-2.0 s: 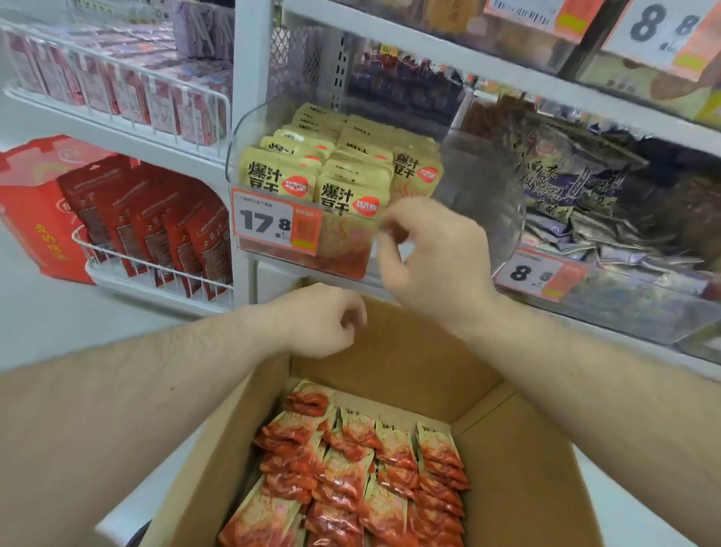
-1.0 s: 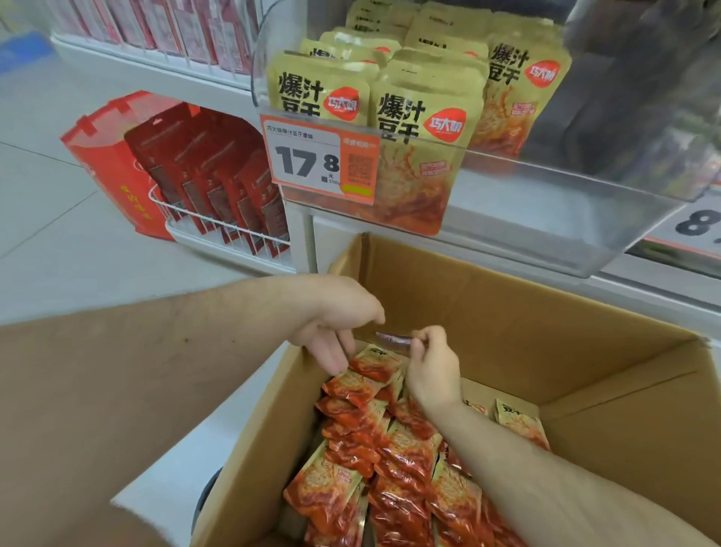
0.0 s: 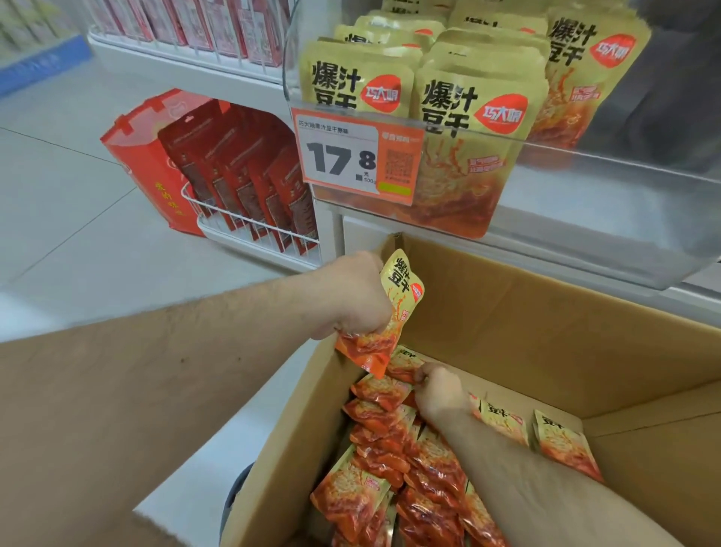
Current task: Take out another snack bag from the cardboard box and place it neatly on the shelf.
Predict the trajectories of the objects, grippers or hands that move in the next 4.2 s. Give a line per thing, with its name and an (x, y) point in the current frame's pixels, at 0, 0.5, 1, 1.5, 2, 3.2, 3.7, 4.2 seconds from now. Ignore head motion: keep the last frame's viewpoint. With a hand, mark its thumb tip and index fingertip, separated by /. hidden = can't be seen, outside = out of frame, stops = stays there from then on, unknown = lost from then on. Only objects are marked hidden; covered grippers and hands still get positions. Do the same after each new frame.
yellow-orange snack bag: (384, 315) (390, 332) hidden hidden hidden hidden hidden hidden
yellow-orange snack bag: (406, 364) (505, 336) (494, 350) (578, 334) (694, 33) (572, 90) (574, 103) (574, 103)
yellow-orange snack bag: hidden (403, 388) (403, 388) (403, 388) (403, 388) (403, 388) (403, 388) (401, 364)
left hand: (375, 323)/(381, 296) (376, 326)/(389, 322) (492, 353)/(518, 334) (571, 352)/(584, 270) (519, 235)/(568, 108) (495, 223)/(530, 129) (413, 333)/(418, 326) (399, 322)/(397, 323)
right hand: (428, 386)/(414, 383) (524, 389)/(520, 377) (539, 457)/(535, 411) (571, 329)/(575, 309) (665, 41)/(701, 21) (581, 109)/(598, 102) (438, 370)/(433, 358) (424, 372)/(416, 373)

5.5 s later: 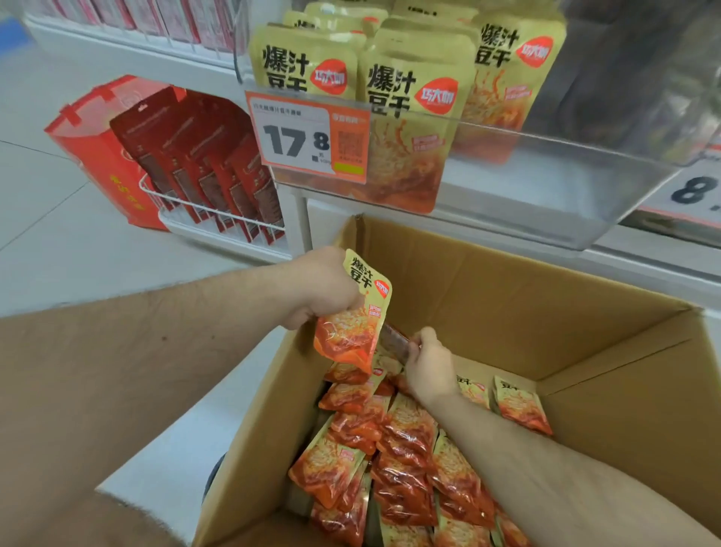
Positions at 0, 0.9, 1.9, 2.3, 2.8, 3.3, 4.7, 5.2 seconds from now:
yellow-orange snack bag: (395, 341) (426, 284) (525, 84) (504, 95) (502, 90) (500, 88) (501, 94) (501, 94)
yellow-orange snack bag: hidden hidden hidden hidden hidden hidden (396, 316) (369, 323)
left hand: (358, 303)/(356, 284) (431, 287)/(443, 248) (437, 202)/(461, 107) (426, 216)/(454, 131) (433, 215)/(462, 127) (428, 218)/(461, 133) (398, 297)/(399, 309) (380, 315)/(381, 296)
right hand: (416, 342)/(415, 346) (476, 325)/(519, 263) (523, 79)/(549, 60) (498, 100)/(528, 97) (513, 100)/(517, 103) (521, 106)/(519, 109) (433, 345)/(432, 338) (451, 402)/(444, 392)

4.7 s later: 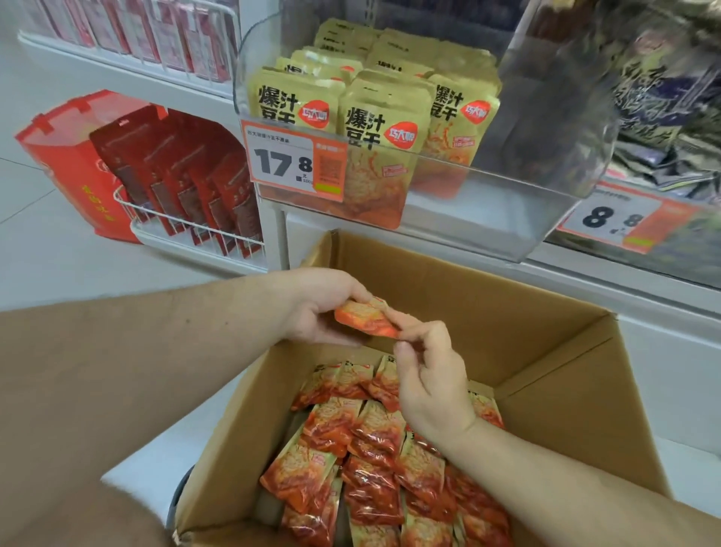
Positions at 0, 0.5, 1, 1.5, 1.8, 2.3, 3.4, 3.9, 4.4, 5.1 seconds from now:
yellow-orange snack bag: (367, 318) (343, 326) (339, 327) hidden hidden hidden hidden hidden hidden hidden
yellow-orange snack bag: hidden (396, 375) (413, 349) (375, 311) (384, 265) (460, 217) (456, 142) (453, 141) stops
left hand: (369, 301)/(370, 313) (353, 319)/(354, 302) (351, 308)/(351, 306) (389, 269)/(394, 295) (398, 255)/(400, 234) (470, 218)/(457, 172) (392, 225)/(413, 182) (395, 225)/(417, 179) (392, 218)/(413, 182) (345, 311)/(350, 295)
right hand: (399, 341)/(398, 335) (417, 405)/(411, 396) (434, 354)/(432, 357) (412, 357)/(411, 362) (438, 325)/(444, 291) (477, 226)/(477, 206) (456, 150)/(475, 148) (453, 142)/(473, 143) (464, 145)/(485, 147) (334, 400)/(329, 390)

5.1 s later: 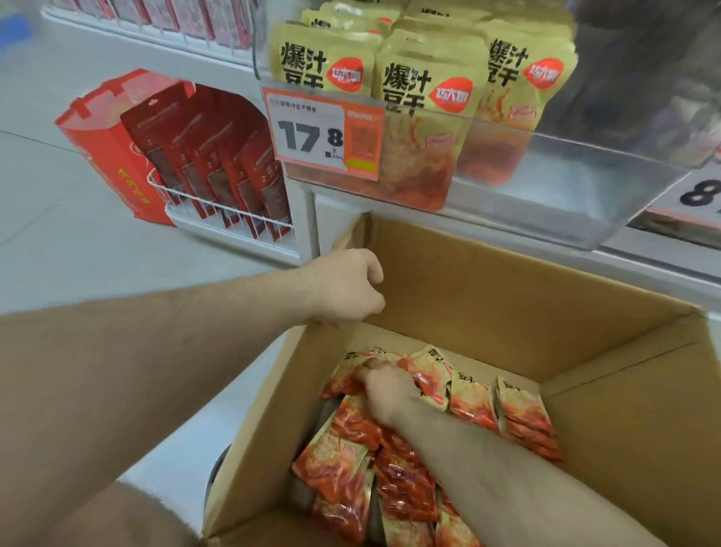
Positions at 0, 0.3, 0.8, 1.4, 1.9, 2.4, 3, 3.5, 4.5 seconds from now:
yellow-orange snack bag: (372, 365) (370, 357) (421, 339) (394, 345) (412, 334) hidden hidden hidden hidden
yellow-orange snack bag: (523, 404) (523, 404) (518, 401) (513, 398) (451, 321) (494, 270) (616, 57) (540, 95) (511, 118)
left hand: (379, 303)/(384, 285) (388, 311)/(380, 296) (428, 313)/(421, 307) (401, 316)/(405, 319) (451, 269)/(459, 295) (493, 248)/(515, 201) (491, 157)/(486, 66) (451, 201)/(477, 119) (448, 216)/(475, 146)
right hand: (365, 391)/(361, 380) (393, 360)/(392, 358) (508, 355)/(502, 340) (495, 369)/(522, 390) (414, 348)/(453, 316) (503, 253)/(509, 235) (613, 81)/(646, 35) (533, 99)/(557, 75) (524, 136)/(525, 134)

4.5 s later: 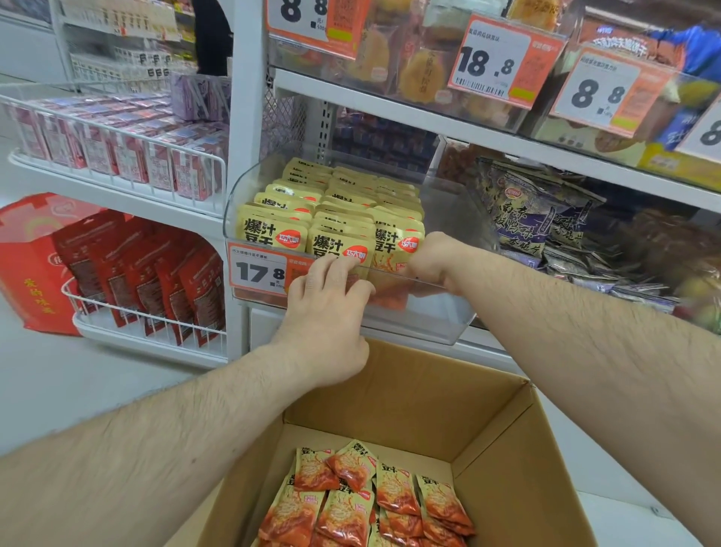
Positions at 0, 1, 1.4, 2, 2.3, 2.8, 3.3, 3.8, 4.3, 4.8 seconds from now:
yellow-orange snack bag: (444, 502) (436, 494) (423, 442) (352, 428) (327, 431) (318, 430) (335, 428) hidden hidden hidden
yellow-orange snack bag: (397, 488) (397, 488) (397, 488) (397, 488) (396, 475) (405, 458) (372, 414) (389, 378) (460, 231) (400, 275)
left hand: (359, 327)/(372, 283) (367, 444)/(376, 415) (368, 446)/(366, 442) (358, 439)/(358, 422) (325, 443)/(332, 427) (308, 440)/(319, 421) (352, 425)/(378, 403) (379, 388)/(395, 349) (365, 302)/(368, 265) (359, 313)/(370, 277)
right hand: (403, 272)/(404, 270) (409, 497)/(439, 505) (433, 438)/(441, 451) (425, 448)/(424, 453) (377, 489)/(410, 483) (415, 469)/(408, 465) (386, 424)/(398, 421) (390, 377)/(394, 358) (458, 244)/(468, 225) (404, 288)/(417, 280)

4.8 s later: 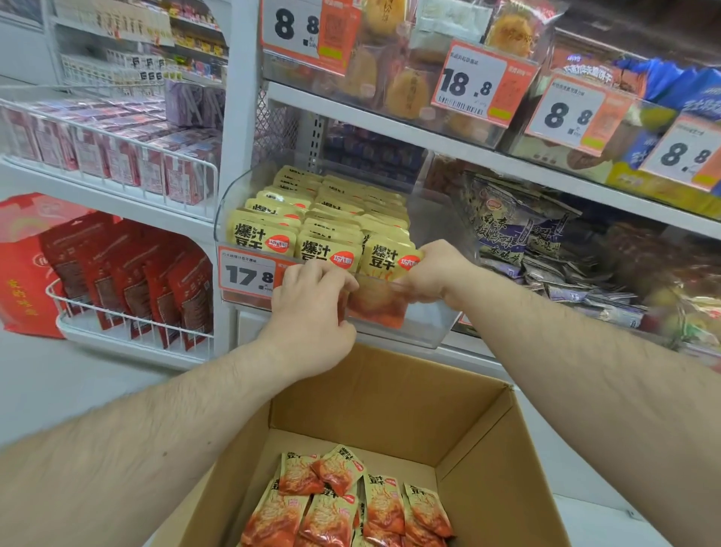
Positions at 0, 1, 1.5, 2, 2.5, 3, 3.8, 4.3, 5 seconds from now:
yellow-orange snack bag: (339, 468) (339, 468) (339, 468) (341, 463) (325, 423) (305, 427) (313, 412) hidden hidden
yellow-orange snack bag: hidden hidden hidden hidden (342, 456) (340, 463) (361, 398) (370, 374) (394, 345)
left hand: (345, 316)/(356, 281) (354, 328)/(371, 295) (336, 400)/(349, 383) (321, 425)/(326, 412) (331, 414)/(328, 425) (313, 427)/(311, 410) (313, 388)/(323, 395) (373, 375)/(383, 349) (401, 347)/(405, 302)
right hand: (389, 294)/(402, 286) (381, 283)/(397, 277) (367, 428)/(366, 420) (343, 489)/(343, 480) (349, 435)/(347, 433) (364, 490)/(355, 478) (378, 433)/(373, 429) (407, 391)/(429, 356) (403, 345)/(411, 331)

